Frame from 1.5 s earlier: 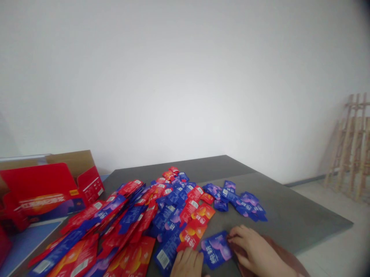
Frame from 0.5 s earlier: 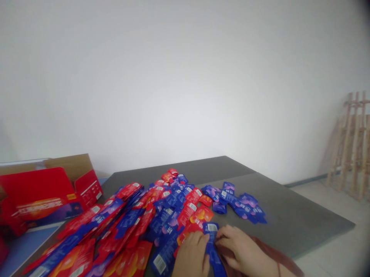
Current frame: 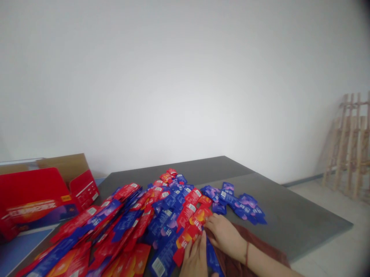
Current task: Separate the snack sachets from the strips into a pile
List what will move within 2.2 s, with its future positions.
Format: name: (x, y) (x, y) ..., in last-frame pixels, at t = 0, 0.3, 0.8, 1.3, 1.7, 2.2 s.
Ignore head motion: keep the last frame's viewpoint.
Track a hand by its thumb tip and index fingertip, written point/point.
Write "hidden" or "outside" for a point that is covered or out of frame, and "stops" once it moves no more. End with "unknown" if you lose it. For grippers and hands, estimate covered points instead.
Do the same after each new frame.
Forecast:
brown cloth: (251, 252) (261, 254) (258, 253) (259, 252) (252, 250) (252, 250)
blue snack sachet: (212, 255) (211, 245) (210, 246) (210, 239) (211, 242) (189, 229)
left hand: (212, 273)/(204, 235) (211, 273)/(203, 234) outside/(203, 237) outside/(205, 237) (215, 260)/(210, 230) (197, 236)/(196, 220)
right hand: (209, 236)/(205, 233) (219, 272)/(212, 271) outside (214, 266)/(207, 266) (219, 230)/(215, 229) (219, 231)/(215, 230)

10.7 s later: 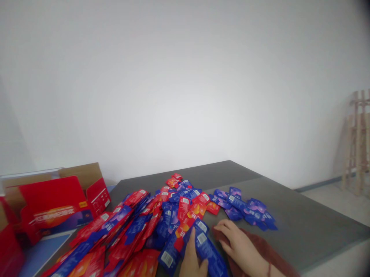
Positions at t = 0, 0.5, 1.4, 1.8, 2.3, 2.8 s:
brown cloth: (260, 252) (256, 254) (255, 253) (278, 256) (267, 257) (249, 256)
blue snack sachet: (210, 255) (208, 265) (211, 268) (221, 269) (209, 259) (199, 252)
left hand: (196, 258)/(193, 228) (195, 264)/(196, 240) outside/(201, 242) outside/(208, 254) outside/(204, 244) outside/(201, 242)
right hand: (223, 240)/(213, 233) (206, 258)/(199, 260) (210, 258)/(202, 262) outside outside outside

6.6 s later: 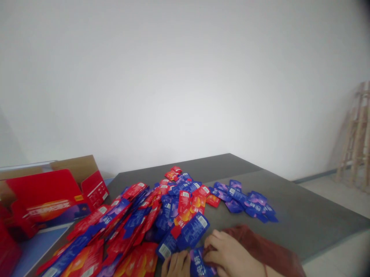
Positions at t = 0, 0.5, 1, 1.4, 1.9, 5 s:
brown cloth: (260, 248) (256, 234) (245, 231) (243, 237) hidden (261, 247)
blue snack sachet: (193, 232) (193, 232) (184, 210) (178, 200) (171, 192) hidden
blue snack sachet: hidden hidden (200, 213) (191, 204) (184, 197) (192, 216)
right hand: (209, 269)/(205, 270) (228, 246)/(216, 247) (217, 217)/(209, 203) (223, 225)/(212, 215) unknown

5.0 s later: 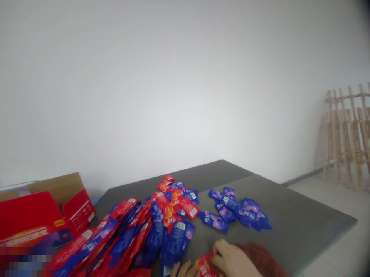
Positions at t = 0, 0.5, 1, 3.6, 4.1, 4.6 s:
brown cloth: (258, 259) (254, 258) (257, 261) (250, 257) (249, 256) (266, 260)
red snack sachet: hidden hidden (207, 256) (179, 249) stops
blue snack sachet: (214, 221) (214, 221) (210, 219) hidden hidden (213, 250)
right hand: (219, 268)/(215, 269) (209, 268)/(207, 268) (220, 244)/(213, 223) (210, 272)/(198, 262) (205, 258)/(200, 257) (234, 245)/(220, 236)

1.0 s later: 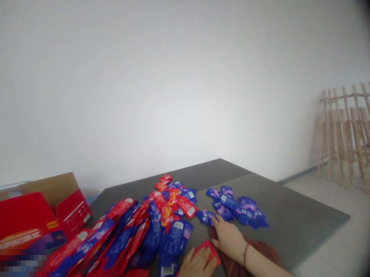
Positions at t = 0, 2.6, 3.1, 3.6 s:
brown cloth: (254, 259) (248, 256) (247, 255) (263, 258)
red snack sachet: (205, 255) (177, 249) stops
blue snack sachet: (208, 219) hidden hidden (211, 249)
right hand: (218, 242)/(211, 222) (208, 271)/(196, 261) (203, 257)/(198, 256) (232, 243)/(218, 235)

